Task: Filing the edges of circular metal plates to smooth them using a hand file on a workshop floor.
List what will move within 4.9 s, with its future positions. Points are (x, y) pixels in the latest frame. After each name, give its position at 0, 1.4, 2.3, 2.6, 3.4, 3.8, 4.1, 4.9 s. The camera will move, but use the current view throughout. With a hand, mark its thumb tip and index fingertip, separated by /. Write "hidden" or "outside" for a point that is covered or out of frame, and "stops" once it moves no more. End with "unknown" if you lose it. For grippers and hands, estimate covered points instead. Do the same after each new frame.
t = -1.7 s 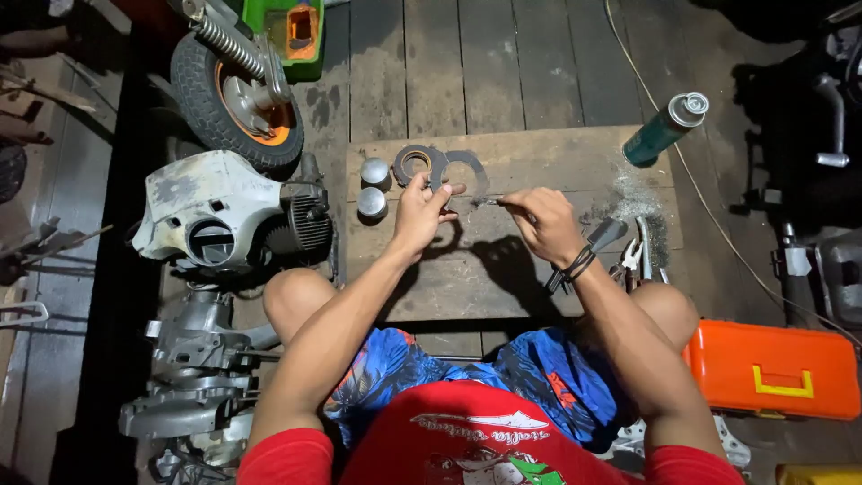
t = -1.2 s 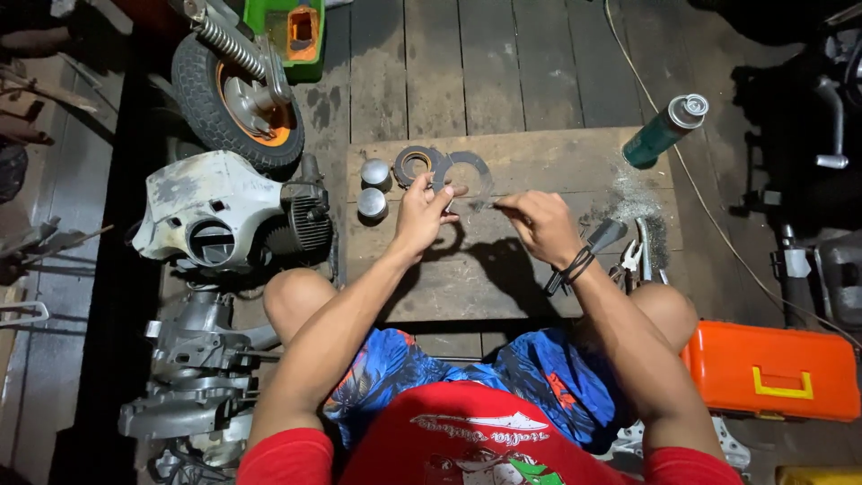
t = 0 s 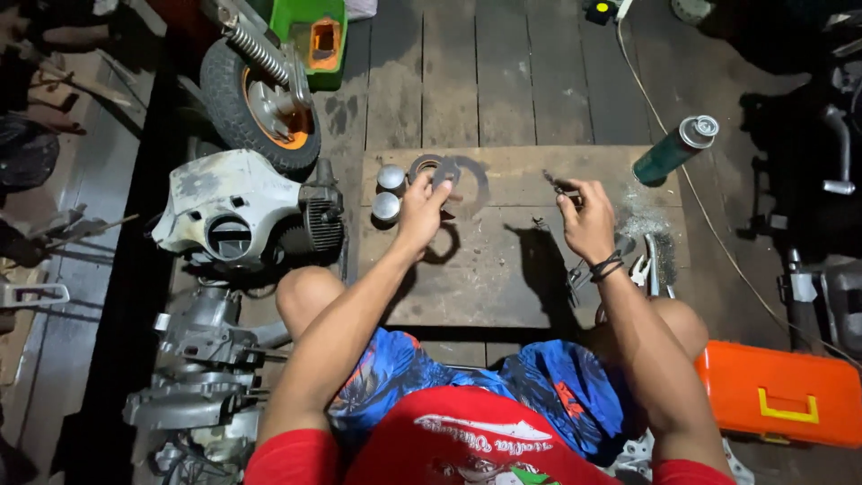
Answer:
toothed metal ring plate: (459, 186) (436, 232) (438, 242) (456, 242) (464, 239) stops
small thin metal file: (556, 183) (524, 229) (530, 204) (524, 205) (493, 246) (497, 242) (506, 232) (497, 240)
left hand: (450, 185)/(448, 174) (440, 229)/(429, 229) (431, 235)/(431, 237) (443, 220)/(445, 234) (457, 219)/(456, 224) stops
right hand: (562, 198)/(561, 181) (532, 234)/(525, 223) (542, 216)/(539, 198) (533, 209)/(527, 203) (499, 246)/(505, 239) (499, 243)/(501, 236) (511, 233)/(515, 227) (506, 239)/(512, 233)

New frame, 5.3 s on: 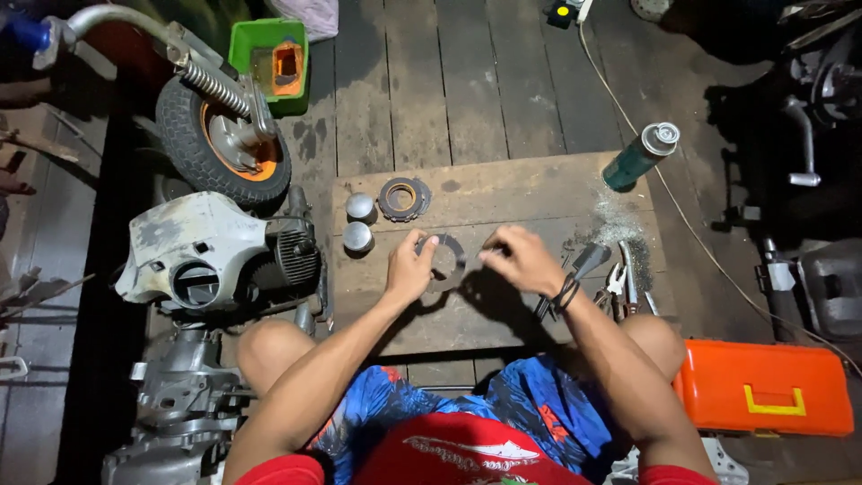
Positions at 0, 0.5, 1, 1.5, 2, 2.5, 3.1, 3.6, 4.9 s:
toothed metal ring plate: (442, 261) (438, 257) (439, 255) (439, 237) (442, 239) (443, 237) (438, 229) stops
small thin metal file: (483, 253) (482, 247) (481, 247) (476, 245) (473, 236) (469, 246) (499, 214) (473, 244) (488, 232)
left hand: (433, 241)/(429, 240) (430, 236)/(429, 239) (428, 231)/(427, 232) (429, 215)/(426, 214) (437, 219)/(434, 221) (433, 217)/(430, 217) (425, 210)/(426, 213) stops
right hand: (484, 258)/(488, 249) (488, 252)/(490, 243) (486, 252)/(494, 248) (476, 248)/(483, 244) (479, 237)/(484, 232) (474, 247)/(477, 240) (496, 219)/(499, 214) (474, 244)/(478, 237) (488, 234)/(492, 227)

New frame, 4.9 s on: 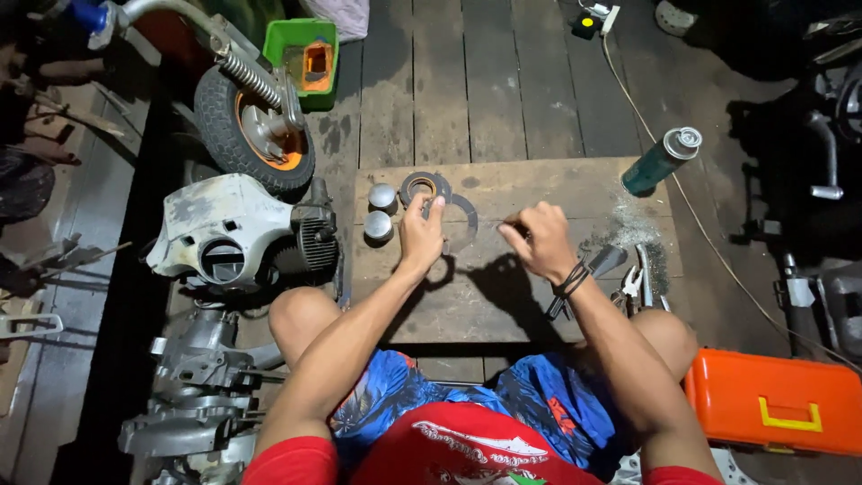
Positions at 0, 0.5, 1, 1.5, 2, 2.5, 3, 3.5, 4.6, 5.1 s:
toothed metal ring plate: (451, 222) (454, 221) (450, 216) (453, 217) (453, 221) (457, 224) (454, 223) (466, 237) (461, 213) (458, 233)
small thin metal file: (502, 225) (493, 233) (514, 216) (497, 226) (512, 218) (499, 228) (546, 204) (581, 239) hidden (585, 242)
flat dark hand file: (556, 294) (556, 294) (556, 294) (556, 294) (556, 294) (556, 294) (556, 294) (556, 294) (545, 218) (513, 216)
left hand: (438, 201)/(438, 203) (444, 202)/(445, 204) (437, 197)/(437, 198) (442, 199)/(442, 200) (443, 199)/(442, 200) (448, 202)/(446, 203) (447, 203)/(444, 204) (461, 218)/(459, 222) (441, 198)/(446, 200) (449, 220)/(446, 221)
right hand: (502, 227)/(507, 221) (492, 235)/(502, 231) (510, 218)/(517, 214) (496, 229)/(500, 222) (512, 219)/(517, 215) (497, 230)/(505, 225) (541, 211)/(553, 207) (585, 252)/(600, 234) (548, 236)/(550, 227) (510, 234)/(516, 208)

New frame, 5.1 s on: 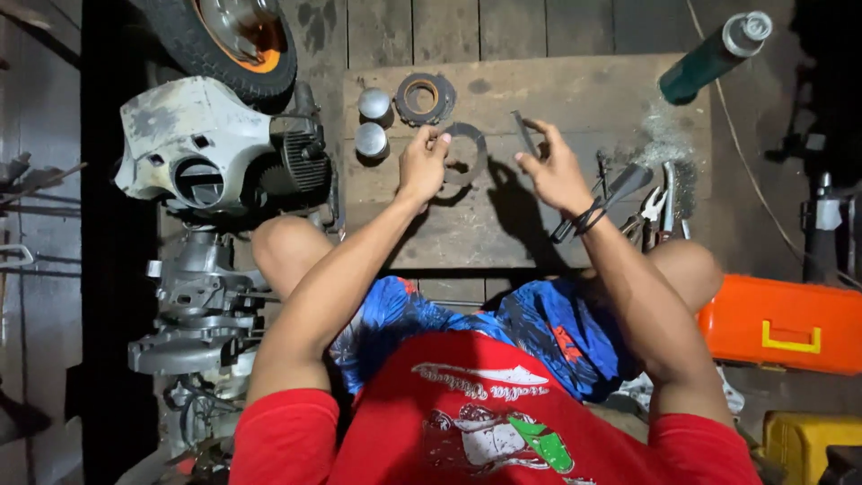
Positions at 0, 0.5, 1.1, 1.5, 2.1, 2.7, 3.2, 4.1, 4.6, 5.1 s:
toothed metal ring plate: (459, 154) (465, 187) (472, 184) stops
flat dark hand file: (527, 137) (517, 177) (501, 191) (498, 189) (498, 191) (497, 188) (497, 188) (499, 190) (496, 182) (495, 178)
left hand: (448, 139)/(445, 139) (453, 185)/(445, 173) (465, 210)/(464, 164) (465, 211)/(469, 167) (464, 209)/(469, 165) (465, 209)/(468, 165) (463, 205)/(467, 161) (465, 208)/(468, 165) (463, 208)/(468, 164) (440, 155)/(432, 135)
right hand: (520, 157)/(528, 123) (525, 196)/(518, 175) (507, 206)/(502, 195) (509, 211)/(509, 204) (512, 214)/(516, 217) (508, 207)/(508, 204) (511, 209)/(512, 207) (514, 210)/(520, 214) (512, 202)/(518, 206) (502, 194)/(501, 184)

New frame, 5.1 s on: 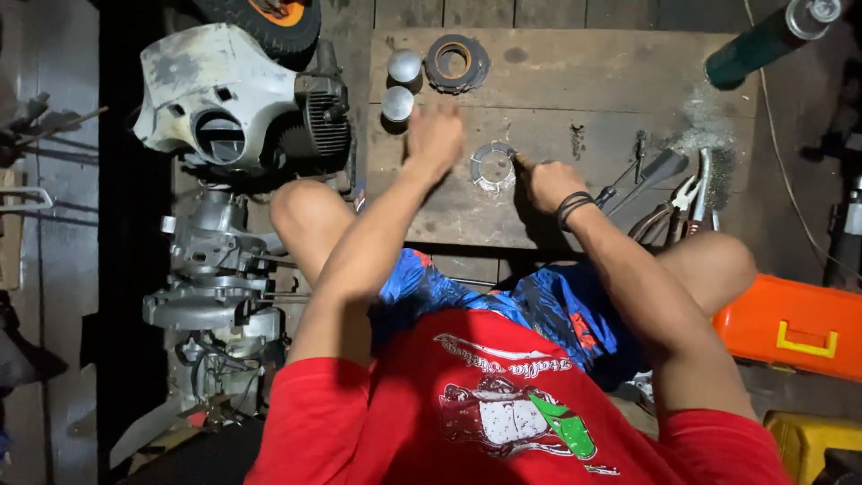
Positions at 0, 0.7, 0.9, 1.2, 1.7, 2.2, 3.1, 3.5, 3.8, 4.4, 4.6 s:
silver piston: (397, 106) (428, 98) (429, 102) (426, 106) (426, 109) stops
left hand: (463, 133)/(455, 111) (432, 110)/(407, 81) (420, 123)/(409, 89) (417, 129)/(411, 93) (454, 126)/(451, 93) (421, 95)/(410, 62) (485, 191)/(486, 146) stops
right hand: (525, 179)/(524, 168) (541, 176)/(535, 152) (541, 182)/(534, 153) (537, 176)/(533, 153) (537, 181)/(533, 156) (537, 183)/(532, 157) (539, 187)/(545, 185) (542, 180)/(548, 184) (545, 178)/(548, 185) (544, 184)/(551, 179) (538, 191)/(536, 176)

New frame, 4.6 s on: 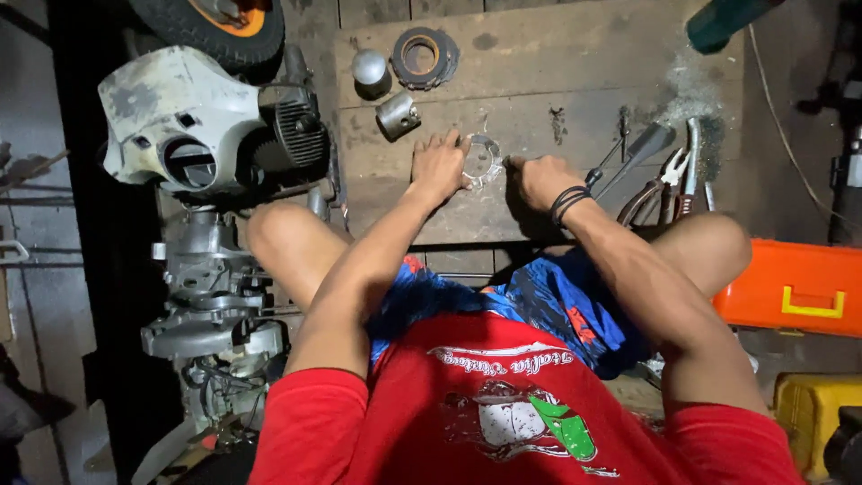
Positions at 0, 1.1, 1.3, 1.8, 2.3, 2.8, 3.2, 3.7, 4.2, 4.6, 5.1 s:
toothed metal ring plate: (480, 159) (476, 161) (475, 160) (476, 160) (475, 160) (476, 162) (475, 162) (480, 161) (480, 144) (482, 105) (483, 100)
flat dark hand file: (512, 163) (504, 165) (501, 156) (501, 155) (499, 158) (498, 169) (499, 156) (533, 144) (534, 123) (521, 104) (522, 104)
left hand: (468, 186)/(466, 141) (467, 186)/(465, 142) (467, 186)/(465, 141) (467, 184)/(465, 141) (468, 186)/(465, 140) (468, 189)/(464, 142) (470, 188)/(466, 142) (470, 189)/(467, 138) (478, 150)/(487, 128) (480, 98)/(474, 78) (479, 98)/(476, 73)
right hand: (521, 184)/(518, 168) (521, 180)/(526, 182) (513, 177)/(525, 174) (516, 178)/(530, 175) (518, 172)/(522, 179) (515, 180)/(518, 181) (518, 171)/(524, 178) (536, 154)/(536, 136) (538, 138)/(540, 114) (529, 118)/(524, 84) (531, 121)/(528, 87)

